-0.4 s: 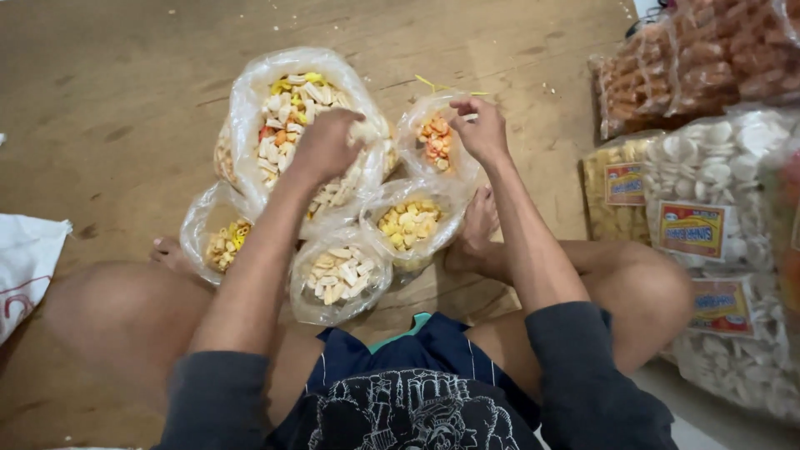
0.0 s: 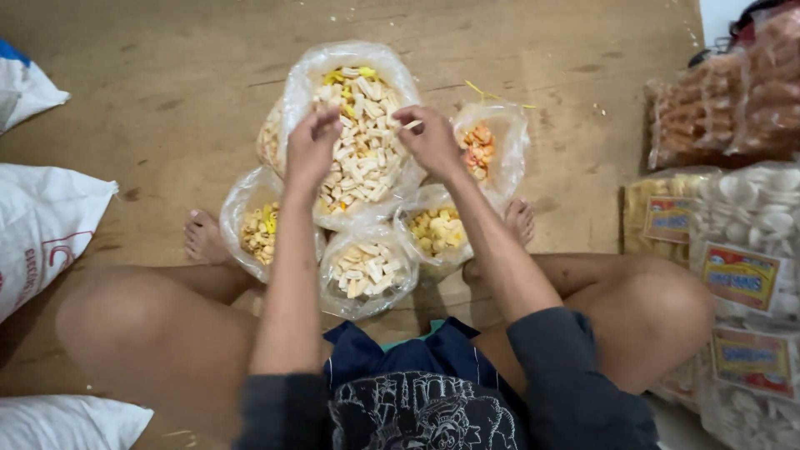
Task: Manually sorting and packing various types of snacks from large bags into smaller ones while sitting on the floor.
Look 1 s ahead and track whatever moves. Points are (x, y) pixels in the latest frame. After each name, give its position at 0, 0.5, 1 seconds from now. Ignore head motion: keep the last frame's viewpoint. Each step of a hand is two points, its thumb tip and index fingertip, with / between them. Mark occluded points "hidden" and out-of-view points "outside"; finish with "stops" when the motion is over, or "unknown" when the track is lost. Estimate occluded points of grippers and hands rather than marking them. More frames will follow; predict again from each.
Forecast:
left hand: (341, 125)/(339, 109) (338, 175)/(326, 157) (335, 175)/(327, 157)
right hand: (401, 133)/(393, 115) (333, 146)/(322, 131) (333, 142)/(336, 138)

